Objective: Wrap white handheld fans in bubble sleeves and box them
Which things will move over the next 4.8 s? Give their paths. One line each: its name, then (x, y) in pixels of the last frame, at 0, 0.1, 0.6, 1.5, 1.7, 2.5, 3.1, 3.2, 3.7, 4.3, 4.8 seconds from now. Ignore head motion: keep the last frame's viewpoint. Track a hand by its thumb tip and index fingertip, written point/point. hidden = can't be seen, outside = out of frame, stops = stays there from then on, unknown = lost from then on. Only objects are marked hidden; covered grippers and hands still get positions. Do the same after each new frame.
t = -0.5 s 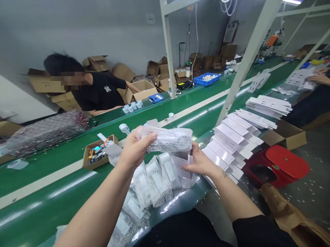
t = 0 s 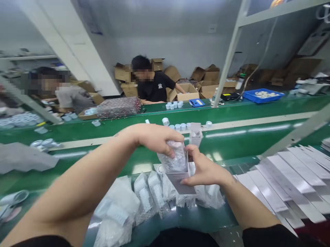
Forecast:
bubble-wrapped white fan: (174, 156) (169, 155) (135, 145) hidden hidden hidden hidden hidden hidden hidden hidden
white carton box: (180, 178) (175, 174) (147, 146) (159, 142) stops
white handheld fan: hidden hidden hidden hidden hidden (68, 223) (123, 207) (137, 192) (143, 215) (128, 234) (129, 229)
bubble wrap sleeve: hidden hidden hidden hidden hidden hidden (108, 203) (112, 207) (123, 202) (116, 200) (107, 206)
left hand: (174, 161)/(177, 156) (168, 158)/(172, 150) (100, 159)/(101, 158) (105, 221)/(110, 224) (90, 220)/(95, 212) (104, 218)/(109, 210) (115, 210)/(117, 214) (127, 213)/(128, 212) (129, 213)/(133, 215) (119, 218)/(124, 211) (109, 212)/(110, 215)
right hand: (184, 182)/(184, 152) (176, 176)/(176, 146) (134, 155)/(138, 138) (114, 227)/(119, 210) (118, 220)/(119, 212) (151, 190)/(154, 178) (120, 198)/(128, 195) (131, 188)/(137, 188) (137, 213)/(146, 198) (112, 236)/(124, 214) (121, 228)/(127, 214)

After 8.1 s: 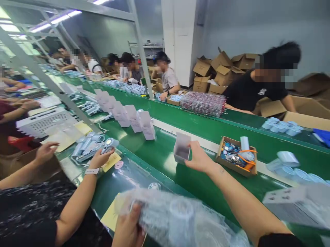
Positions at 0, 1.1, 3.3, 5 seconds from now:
white handheld fan: (173, 220) (257, 182) hidden hidden
bubble wrap sleeve: (175, 220) (258, 179) hidden hidden
white carton box: (182, 148) (265, 190) (322, 227) (322, 227)
white handheld fan: (154, 189) (153, 187) outside hidden
left hand: (143, 181)/(145, 185) (168, 198)/(160, 190) unknown
right hand: (186, 160)/(185, 147) (262, 198)/(264, 179) unknown

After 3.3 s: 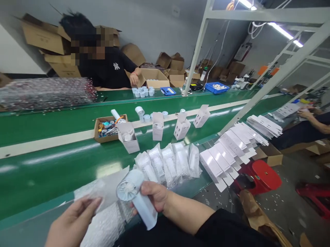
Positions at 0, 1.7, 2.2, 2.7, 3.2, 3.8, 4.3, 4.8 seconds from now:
white handheld fan: (137, 196) hidden hidden (122, 236) (57, 246) outside outside (78, 159)
bubble wrap sleeve: hidden hidden hidden (99, 218) (71, 241) outside outside (84, 157)
white carton box: outside outside outside outside outside outside outside (81, 166)

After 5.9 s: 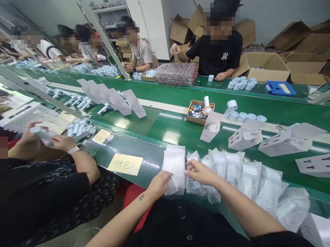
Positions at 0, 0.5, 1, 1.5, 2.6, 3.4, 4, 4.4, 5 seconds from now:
bubble-wrapped white fan: (194, 175) (194, 175) (190, 170) (189, 157) (130, 127) hidden hidden hidden hidden
white carton box: (135, 104) (135, 104) (135, 104) (135, 104) (152, 107) (190, 130) (196, 126) stops
bubble-wrapped white fan: hidden hidden hidden hidden hidden (214, 176) (214, 176) (211, 170) (120, 137)
left hand: (168, 178)/(174, 177) (170, 180)/(173, 175) (174, 183)/(177, 175) (183, 186)/(179, 157) (126, 141)/(128, 141) unknown
right hand: (184, 171)/(185, 164) (179, 175)/(178, 167) (190, 171)/(190, 156) (193, 152)/(202, 141) (158, 117)/(157, 108) (187, 133)/(189, 121) (198, 141)/(199, 125) (216, 166)/(211, 152) (138, 119)/(141, 117)

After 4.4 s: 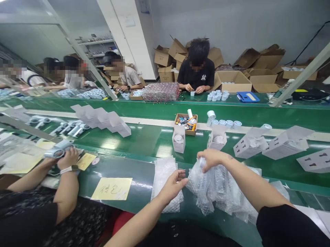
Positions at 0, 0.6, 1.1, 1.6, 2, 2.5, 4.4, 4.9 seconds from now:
bubble-wrapped white fan: (199, 178) (106, 159) (118, 147) (130, 136) (158, 135) (159, 135) hidden hidden
white carton box: (120, 125) (120, 125) (118, 127) (139, 135) (161, 144) (159, 139) (167, 134) (167, 134)
white carton box: hidden (108, 121) (108, 121) (108, 121) (108, 121) (108, 121) (108, 121) (118, 123)
left hand: (188, 181)/(185, 173) (95, 160)/(98, 163) unknown
right hand: (204, 173)/(198, 161) (126, 138)/(129, 136) (122, 131)/(118, 123) unknown

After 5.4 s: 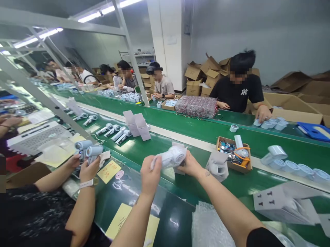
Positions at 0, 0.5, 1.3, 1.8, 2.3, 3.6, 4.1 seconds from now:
bubble-wrapped white fan: (169, 158) (188, 156) (189, 161) (188, 154) hidden hidden hidden
white carton box: (180, 159) (186, 168) (189, 159) (188, 156) (201, 159) stops
bubble-wrapped white fan: hidden hidden hidden hidden outside outside (223, 242)
left hand: (158, 162)/(158, 162) (188, 156)/(189, 147) (187, 170)/(188, 169) (193, 198)/(195, 200) outside outside/(285, 245) (201, 246)/(184, 218)
right hand: (179, 169)/(179, 155) (184, 169)/(187, 153) (189, 171)/(192, 156) (189, 165)/(191, 150) (258, 226)/(249, 218) outside/(313, 227) (221, 229)/(218, 192)

